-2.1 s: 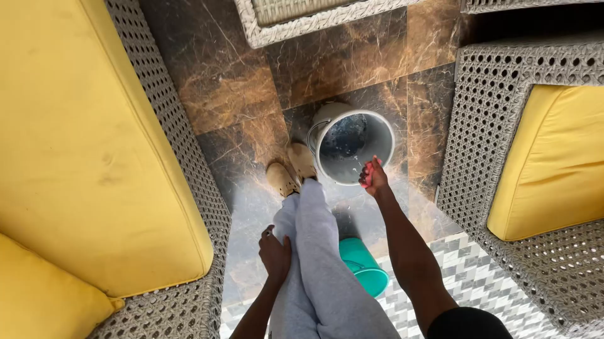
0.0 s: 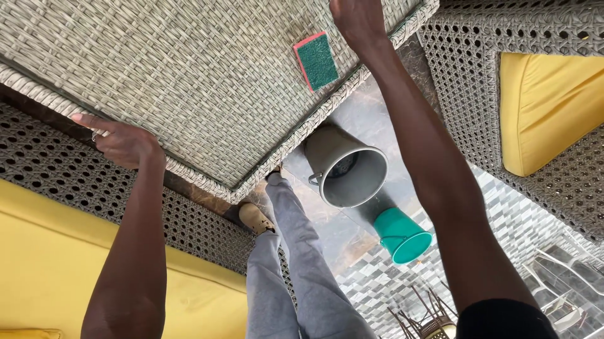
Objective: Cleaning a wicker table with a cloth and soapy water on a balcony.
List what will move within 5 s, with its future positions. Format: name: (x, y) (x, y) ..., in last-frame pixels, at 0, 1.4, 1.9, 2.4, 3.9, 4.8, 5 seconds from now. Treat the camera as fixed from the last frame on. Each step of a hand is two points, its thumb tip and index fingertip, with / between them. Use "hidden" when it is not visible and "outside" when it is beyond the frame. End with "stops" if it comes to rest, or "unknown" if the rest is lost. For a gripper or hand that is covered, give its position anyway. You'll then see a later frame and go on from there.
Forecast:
pink and green sponge: (316, 61) (234, 159) (355, 48) hidden outside (371, 12) (357, 23)
left hand: (79, 121)/(118, 130) (80, 122)/(116, 135) (87, 121)/(128, 129) (92, 125)/(131, 133) (93, 132)/(134, 147) (55, 60)/(69, 83) (58, 57)/(68, 77)
right hand: (347, 2)/(353, 5) (224, 177)/(227, 142) (352, 64)/(352, 52) (188, 22)/(193, 30) outside outside outside

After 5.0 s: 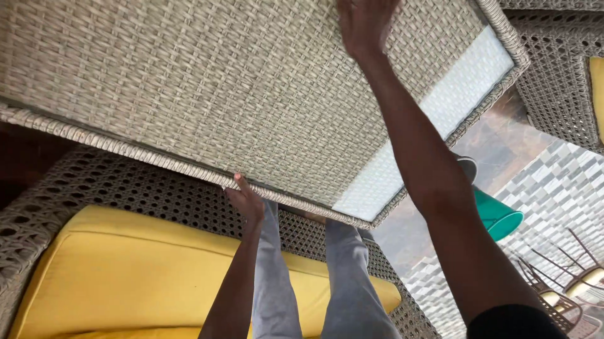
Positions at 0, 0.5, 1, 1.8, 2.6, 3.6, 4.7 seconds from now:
pink and green sponge: (429, 84) (400, 115) (236, 182) (449, 227) hidden hidden hidden
left hand: (237, 177)/(235, 182) (130, 147)/(131, 158) (106, 151)/(107, 138) (430, 249)/(422, 253) (421, 189)/(412, 182) (376, 179)/(367, 171) (420, 208)/(413, 207)
right hand: (339, 7)/outside (367, 123)/(407, 106) (238, 192)/(230, 170) (455, 230)/(448, 223) unknown

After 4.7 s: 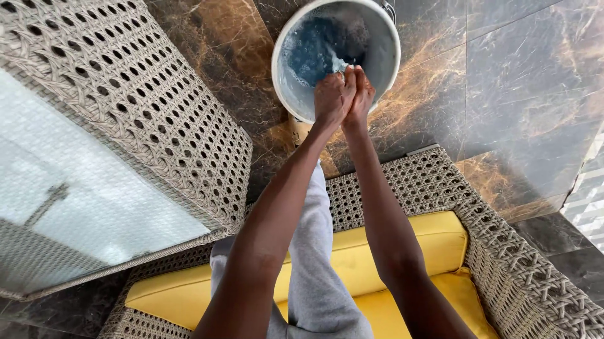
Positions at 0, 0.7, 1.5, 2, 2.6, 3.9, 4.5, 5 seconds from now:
beige cloth: (341, 68) (345, 72) (355, 79) (279, 121) (93, 300) (24, 289) (56, 204) outside
left hand: (351, 75)/(345, 82) (378, 85)/(372, 68) (352, 87)/(333, 77) (264, 151)/(255, 133) (92, 317)/(48, 309) (61, 292)/(52, 289) (60, 245)/(61, 246) (116, 233)/(128, 226)
right hand: (344, 77)/(349, 69) (383, 59)/(357, 58) (380, 52)/(358, 52) (317, 100)/(300, 85) (123, 293)/(110, 280) (24, 299)/(4, 304) (74, 208)/(54, 207) outside

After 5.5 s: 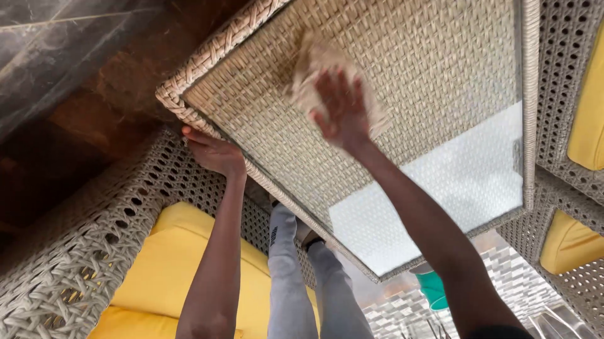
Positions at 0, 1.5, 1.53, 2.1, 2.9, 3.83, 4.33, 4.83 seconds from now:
beige cloth: (335, 92) (367, 28) (352, 41) (492, 177) hidden (347, 202) (278, 120) (389, 76)
left hand: (192, 141)/(195, 140) (212, 143)/(221, 144) (213, 144)/(219, 144) (198, 144)/(192, 145) (238, 148)/(230, 147) (238, 129)/(244, 133) (228, 131)/(241, 128) (244, 128)/(229, 120)
right hand: (312, 113)/(319, 79) (347, 24)/outside (327, 24)/outside (492, 154)/(517, 166) unknown

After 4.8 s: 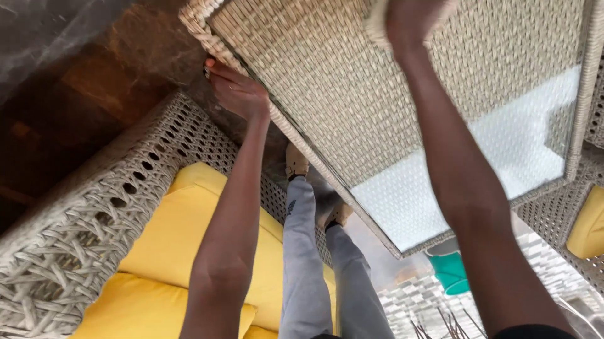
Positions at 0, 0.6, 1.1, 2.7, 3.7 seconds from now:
beige cloth: (401, 19) (472, 151) (349, 161) hidden (424, 221)
left hand: (229, 70)/(212, 62) (220, 56)/(195, 46) (222, 98)/(213, 94) (205, 91)/(188, 76) (442, 140)/(443, 111)
right hand: (386, 11)/(389, 20) (450, 146)/(473, 138) (337, 174)/(339, 159) unknown

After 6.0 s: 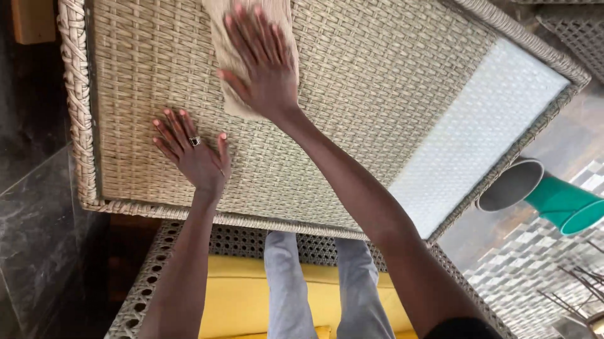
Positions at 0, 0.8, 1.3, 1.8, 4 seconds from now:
beige cloth: (253, 55) hidden hidden hidden (483, 144)
left hand: (223, 134)/(181, 113) (228, 137)/(192, 113) (229, 141)/(194, 117) (225, 146)/(203, 123) (157, 239)/(136, 220)

